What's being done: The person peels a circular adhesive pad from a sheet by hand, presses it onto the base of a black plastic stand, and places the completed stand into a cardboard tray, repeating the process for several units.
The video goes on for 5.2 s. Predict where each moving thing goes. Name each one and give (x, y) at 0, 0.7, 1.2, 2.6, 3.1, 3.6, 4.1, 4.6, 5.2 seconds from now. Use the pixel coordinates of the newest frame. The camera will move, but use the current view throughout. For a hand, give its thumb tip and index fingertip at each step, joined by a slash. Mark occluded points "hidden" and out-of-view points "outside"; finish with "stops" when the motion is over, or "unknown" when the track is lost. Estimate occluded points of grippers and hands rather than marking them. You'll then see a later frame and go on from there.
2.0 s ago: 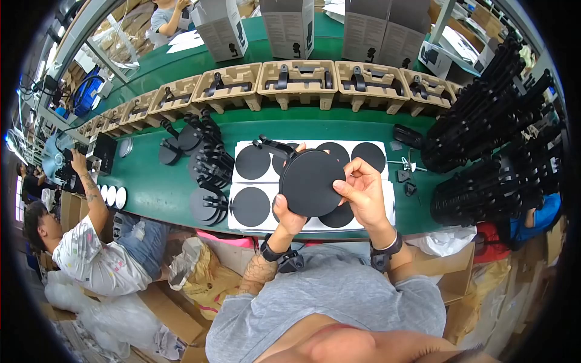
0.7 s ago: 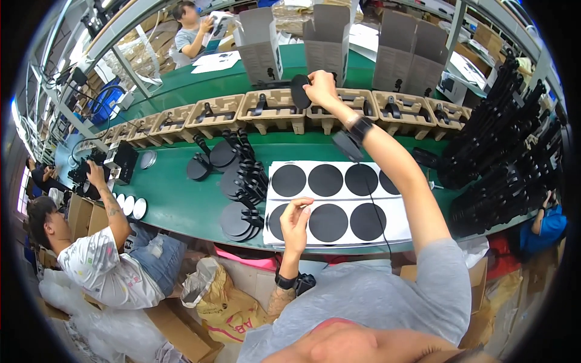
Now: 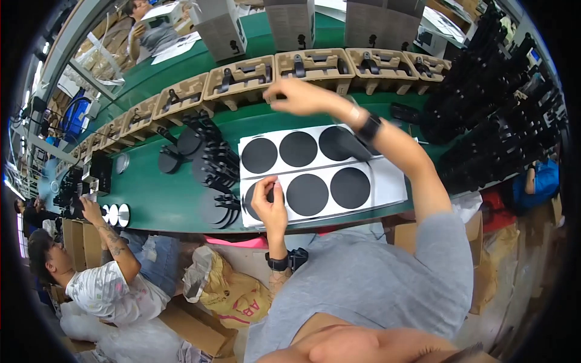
black plastic stand: (215, 205) (215, 205) (211, 214) (319, 154) (302, 160) (289, 112) (262, 56) (243, 59) (243, 59)
round black adhesive pad: (350, 188) (371, 187) (368, 145) (316, 163) (294, 170) (287, 120) hidden hidden hidden
left hand: (275, 184)/(274, 179) (291, 177)/(288, 171) (225, 223)/(208, 201) (285, 180)/(297, 113) (294, 185)/(275, 126) (289, 160)/(294, 136) (345, 161)/(339, 150) (322, 156)/(320, 152) (261, 153)/(261, 149)
right hand: (275, 106)/(268, 98) (373, 172)/(374, 168) (400, 150)/(404, 148) (351, 150)/(357, 148) (328, 148)/(344, 142) (303, 118)/(298, 101) (271, 52)/(272, 50) (268, 87)/(266, 80) (293, 157)/(279, 149)

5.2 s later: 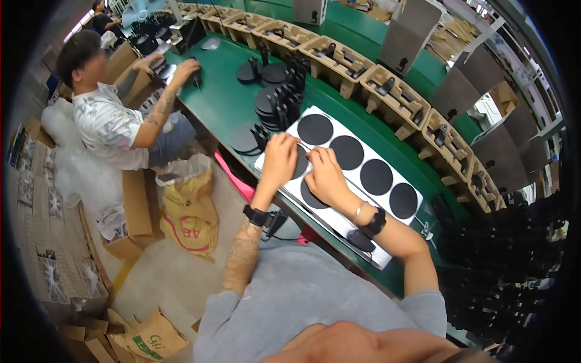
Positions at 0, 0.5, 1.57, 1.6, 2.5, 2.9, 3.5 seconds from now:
black plastic stand: hidden hidden hidden hidden (213, 153) (208, 151) (253, 134)
round black adhesive pad: (315, 191) (315, 191) (301, 166) (299, 160) (279, 163) (270, 159) (284, 136)
left hand: (294, 145)/(296, 142) (280, 145)/(281, 140) (186, 142)/(170, 128) (172, 134)/(152, 117) (212, 171)/(212, 138) (208, 168)/(209, 139) (218, 125)/(259, 101)
right hand: (313, 171)/(309, 155) (305, 168)/(299, 151) (325, 167)/(322, 169) (323, 167)/(320, 169) (298, 178)/(297, 171) (287, 176)/(286, 167) (306, 165)/(313, 162)

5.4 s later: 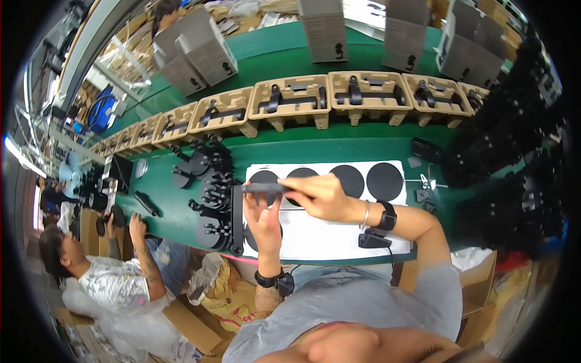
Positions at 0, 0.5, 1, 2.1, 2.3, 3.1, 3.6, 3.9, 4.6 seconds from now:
black plastic stand: (261, 190) (263, 134) (251, 89) (207, 91) stops
black plastic stand: hidden hidden hidden (193, 235) (193, 235) (193, 235) (202, 220) (194, 220) (222, 231)
round black adhesive pad: (267, 187) (276, 135) hidden hidden hidden hidden hidden hidden hidden
round black adhesive pad: (261, 235) (261, 235) (261, 235) (248, 246) (186, 264) (218, 286) (216, 273) (216, 268) (137, 255)
left hand: (262, 213)/(247, 181) (280, 232)/(273, 211) (294, 247)/(276, 225) (274, 239)/(269, 230) (211, 246)/(211, 249) (206, 267)/(209, 262) (222, 234)/(196, 206) (212, 232)/(183, 210) (179, 244)/(211, 185)
right hand: (292, 196)/(282, 179) (283, 130)/(283, 121) (261, 83)/(263, 81) (274, 236)/(259, 208) (273, 226)/(264, 201) (294, 225)/(291, 230) (292, 216)/(290, 217) (289, 216)/(288, 211) (268, 231)/(277, 225)

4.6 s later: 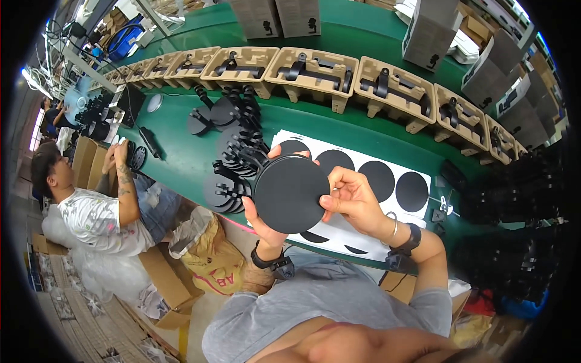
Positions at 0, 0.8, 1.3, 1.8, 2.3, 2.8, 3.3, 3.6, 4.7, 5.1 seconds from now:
black plastic stand: (286, 191) (275, 189) (267, 187) (261, 171) (295, 109) (281, 59) (273, 60) stops
round black adhesive pad: (292, 194) (287, 193) (280, 191) (278, 163) (308, 110) hidden hidden hidden hidden hidden
white backing sheet: (340, 228) (340, 228) (340, 228) (340, 228) (340, 228) (340, 228) (340, 228) (340, 228) (438, 281) hidden
left hand: (236, 194)/(277, 146) (243, 203)/(275, 144) (267, 216)/(269, 150) (283, 181)/(260, 150) (309, 211)/(312, 201) (321, 206)/(321, 198) (321, 208)/(322, 200) (289, 211)/(291, 205) (275, 206)/(277, 193) (284, 204)/(286, 192)
right hand: (322, 200)/(329, 196) (316, 201)/(326, 196) (309, 186)/(325, 180) (311, 179)/(304, 169) (328, 109)/(328, 92) (293, 52)/(296, 50) (287, 96)/(295, 84) (294, 233)/(288, 191) (435, 250)/(435, 248) (447, 198)/(448, 194)

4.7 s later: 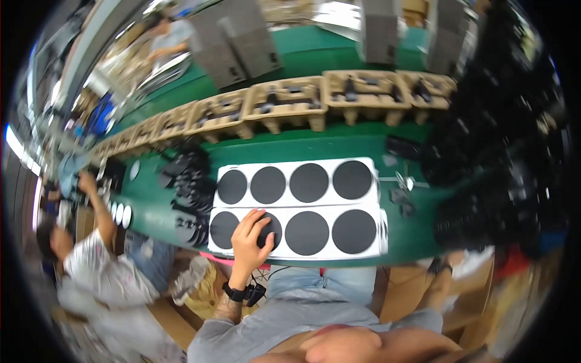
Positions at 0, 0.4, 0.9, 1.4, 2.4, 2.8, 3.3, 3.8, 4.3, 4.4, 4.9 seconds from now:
black plastic stand: hidden hidden hidden (185, 222) (195, 212) (195, 228) (194, 224) (147, 245) (213, 217) (217, 215) (212, 216)
round black adhesive pad: (354, 231) (354, 231) (354, 231) (354, 231) (374, 223) (348, 218) (345, 216) (270, 224) (202, 222) (194, 221) (190, 219)
left hand: (268, 235)/(267, 222) (276, 231)/(274, 219) (264, 228)/(263, 218) (281, 219)/(278, 208) (206, 225)/(188, 199) (190, 214)/(182, 201) (206, 230)/(185, 214) (137, 255)/(140, 223) (183, 214)/(223, 179) (184, 214)/(223, 179) (190, 232)/(222, 180)
right hand: (456, 232)/(455, 230) (453, 177)/(452, 172) (446, 264)/(450, 265) (376, 210)/(368, 205) (404, 208)/(416, 209) (381, 205)/(398, 202) (380, 202)/(391, 198) (314, 217)/(318, 217) (251, 223)/(259, 221) (252, 222)/(260, 220) (245, 220)/(254, 219)

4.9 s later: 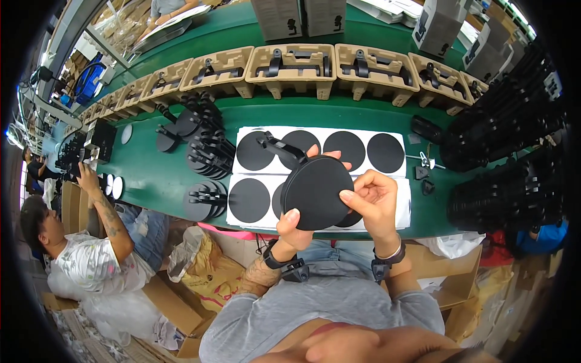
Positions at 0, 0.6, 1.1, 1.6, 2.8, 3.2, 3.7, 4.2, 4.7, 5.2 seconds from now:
black plastic stand: (312, 188) (285, 168) (256, 48) (255, 51) (273, 52) stops
black plastic stand: hidden hidden hidden hidden (180, 193) (180, 193) (180, 193) (180, 193) (180, 193) (149, 200)
round black adhesive pad: (319, 192) (291, 167) (254, 48) hidden hidden hidden hidden hidden hidden hidden
round black adhesive pad: (348, 215) (348, 215) (348, 215) (348, 215) (348, 215) (348, 215) (348, 215) (335, 187) (361, 167) (344, 157)
left hand: (293, 211)/(315, 144) (318, 196)/(279, 140) (297, 189)/(294, 166) (301, 192)/(294, 173) (311, 178)/(300, 161) (305, 185)/(297, 170) (281, 179)/(283, 170) (285, 173)/(287, 163) (171, 202)/(153, 205) (167, 196)/(151, 188)
right hand: (344, 193)/(352, 192) (308, 199)/(310, 175) (261, 36)/(268, 27) (254, 70)/(262, 65) (324, 120)/(299, 96) (358, 197)/(342, 180) (343, 197)/(331, 188) (345, 190)/(334, 184) (391, 170)/(399, 161) (373, 162)/(385, 159)

